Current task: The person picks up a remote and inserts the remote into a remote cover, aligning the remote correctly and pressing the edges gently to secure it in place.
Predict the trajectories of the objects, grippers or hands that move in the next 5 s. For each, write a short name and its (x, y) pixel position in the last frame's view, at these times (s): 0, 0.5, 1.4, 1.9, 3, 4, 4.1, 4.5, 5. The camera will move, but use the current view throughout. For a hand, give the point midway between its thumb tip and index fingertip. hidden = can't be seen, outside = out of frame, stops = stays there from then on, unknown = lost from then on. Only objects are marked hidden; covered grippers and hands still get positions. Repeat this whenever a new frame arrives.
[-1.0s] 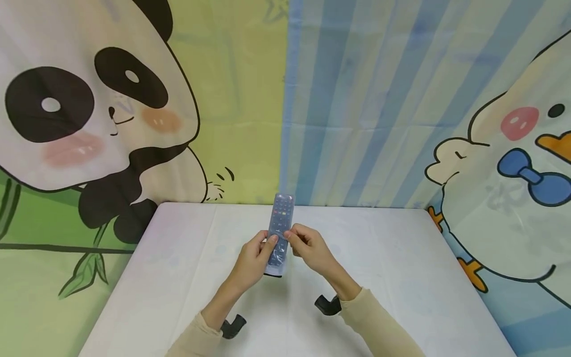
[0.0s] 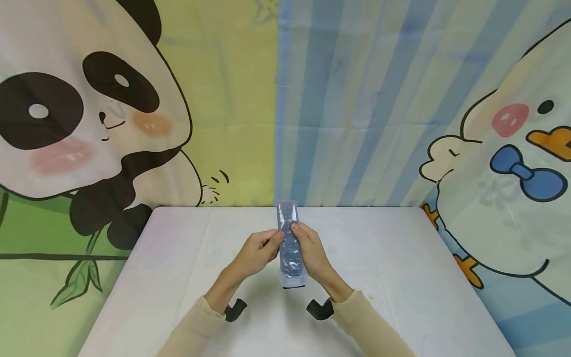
black remote in translucent blue cover: (290, 246) (285, 246) (279, 232) (289, 230) (292, 235) (290, 241) (288, 237) (280, 244) (283, 256)
right hand: (286, 229) (281, 228) (283, 227) (286, 224) (291, 221) (293, 242) (293, 243) (299, 237) (293, 240)

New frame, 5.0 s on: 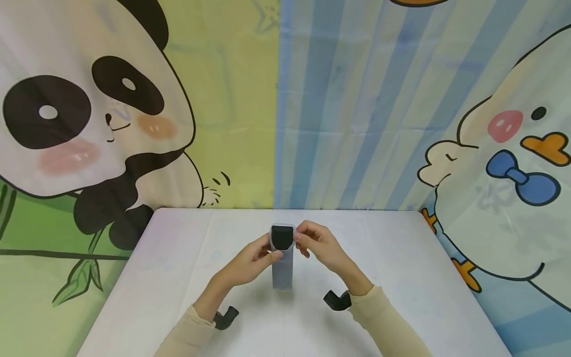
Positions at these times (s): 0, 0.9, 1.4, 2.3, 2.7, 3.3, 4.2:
black remote in translucent blue cover: (283, 256) (284, 269) (283, 272) (275, 265) (274, 248) (282, 245) (291, 262)
left hand: (281, 248) (284, 264) (284, 270) (277, 261) (278, 247) (283, 239) (281, 251)
right hand: (293, 241) (292, 263) (293, 268) (304, 249) (301, 246) (293, 235) (290, 242)

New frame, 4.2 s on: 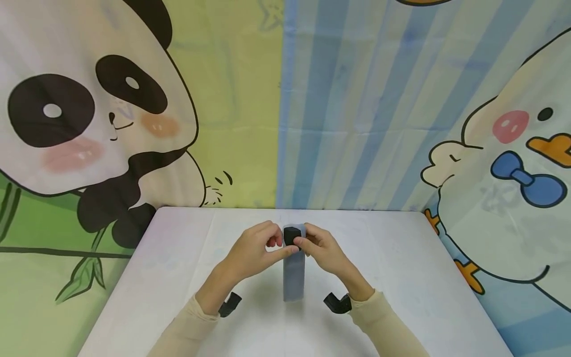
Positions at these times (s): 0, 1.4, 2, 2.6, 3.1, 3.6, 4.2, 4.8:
left hand: (283, 251) (277, 239) (281, 246) (289, 265) (292, 265) (277, 259) (278, 253) (283, 257)
right hand: (292, 243) (292, 251) (289, 241) (297, 243) (292, 251) (291, 250) (287, 263) (298, 250)

